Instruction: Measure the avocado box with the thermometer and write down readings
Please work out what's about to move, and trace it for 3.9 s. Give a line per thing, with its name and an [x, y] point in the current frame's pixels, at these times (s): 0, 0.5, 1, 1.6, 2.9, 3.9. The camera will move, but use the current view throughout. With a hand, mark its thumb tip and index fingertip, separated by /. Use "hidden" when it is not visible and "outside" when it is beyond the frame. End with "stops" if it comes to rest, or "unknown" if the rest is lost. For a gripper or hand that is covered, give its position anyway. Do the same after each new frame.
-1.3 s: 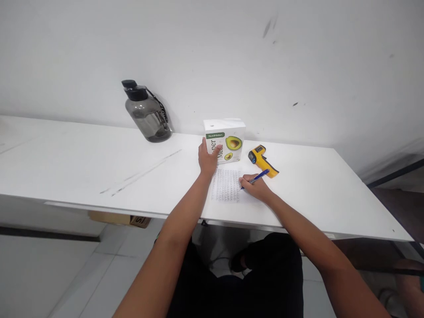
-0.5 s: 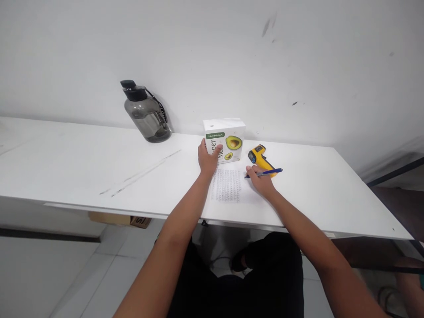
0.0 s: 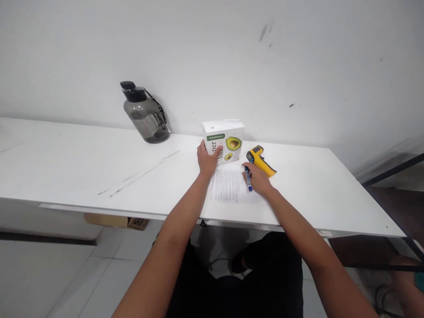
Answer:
blue pen: [248, 178] [242, 180] [242, 180] [242, 179] [240, 180] [234, 170]

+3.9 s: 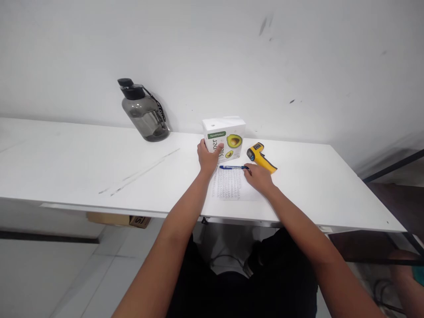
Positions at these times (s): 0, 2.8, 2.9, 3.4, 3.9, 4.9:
yellow infrared thermometer: [260, 156] [258, 156] [259, 155] [265, 151] [249, 159] [246, 160]
right hand: [246, 169]/[244, 166] [256, 162]/[265, 157] [256, 162]/[264, 158] [260, 156]/[262, 151] [244, 171]/[246, 158] [243, 174]/[243, 160]

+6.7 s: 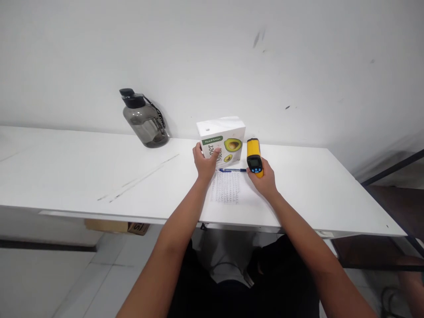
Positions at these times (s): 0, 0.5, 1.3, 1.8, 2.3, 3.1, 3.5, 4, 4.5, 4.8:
white avocado box: [221, 142] [214, 143] [213, 142] [213, 142] [213, 142] [213, 143] [213, 143] [215, 143] stops
blue pen: [235, 170] [235, 170] [235, 170] [235, 170] [235, 170] [235, 171] [256, 151] [257, 188] [243, 188] [244, 187]
right hand: [247, 169]/[253, 159] [252, 162]/[256, 161] [250, 164]/[254, 160] [250, 166]/[256, 156] [256, 165]/[261, 159] [243, 170]/[240, 166] [253, 163]/[253, 162] [241, 183]/[242, 185] [239, 184]/[246, 193] [239, 185]/[245, 193]

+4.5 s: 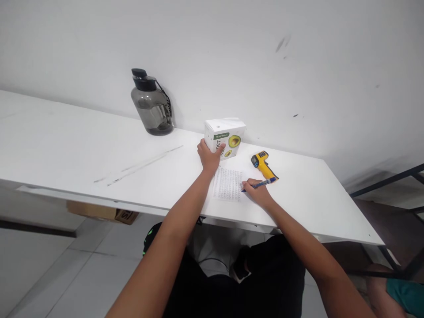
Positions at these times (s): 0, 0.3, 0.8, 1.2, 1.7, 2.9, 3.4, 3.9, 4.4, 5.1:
blue pen: [258, 185] [259, 184] [260, 184] [260, 184] [260, 184] [265, 179] [273, 180] [257, 187] [247, 180] [243, 171]
right hand: [242, 182]/[248, 191] [242, 183]/[247, 192] [243, 182]/[250, 191] [242, 183]/[250, 192] [243, 182]/[249, 190] [246, 177]/[248, 187] [253, 169]/[243, 180] [249, 183]/[245, 174] [251, 177]/[248, 169] [252, 176]/[249, 172]

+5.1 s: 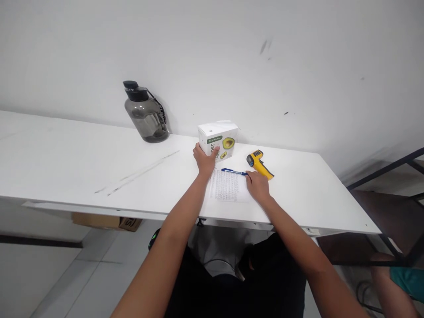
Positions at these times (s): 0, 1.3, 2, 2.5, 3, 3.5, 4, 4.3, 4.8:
yellow infrared thermometer: [259, 163] [259, 163] [259, 163] [256, 161] [259, 159] [237, 166] stops
right hand: [248, 176]/[245, 172] [244, 171]/[239, 168] [244, 172]/[240, 169] [252, 166]/[259, 160] [251, 162]/[260, 161] [236, 178]/[236, 166] stops

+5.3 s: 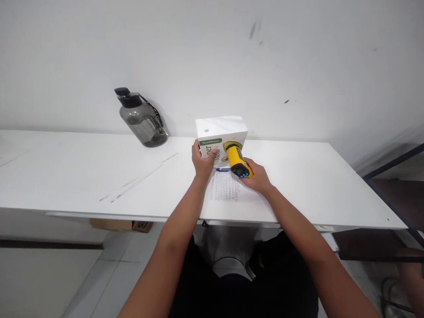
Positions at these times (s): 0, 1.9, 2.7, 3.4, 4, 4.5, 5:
white avocado box: [221, 140] [207, 139] stops
yellow infrared thermometer: [238, 162] [254, 151] [253, 151] [252, 152] [255, 152] [256, 154] [258, 157]
left hand: [216, 148]/[203, 139] [208, 143]/[193, 141] [208, 143]/[193, 141] [209, 142]/[193, 141] [209, 142]/[193, 141] [209, 143]/[193, 141] [212, 144]/[196, 142]
right hand: [237, 174]/[238, 160] [246, 160]/[251, 156] [245, 160]/[251, 157] [245, 160]/[253, 152] [255, 161]/[257, 153] [257, 161]/[258, 155] [239, 171]/[240, 168]

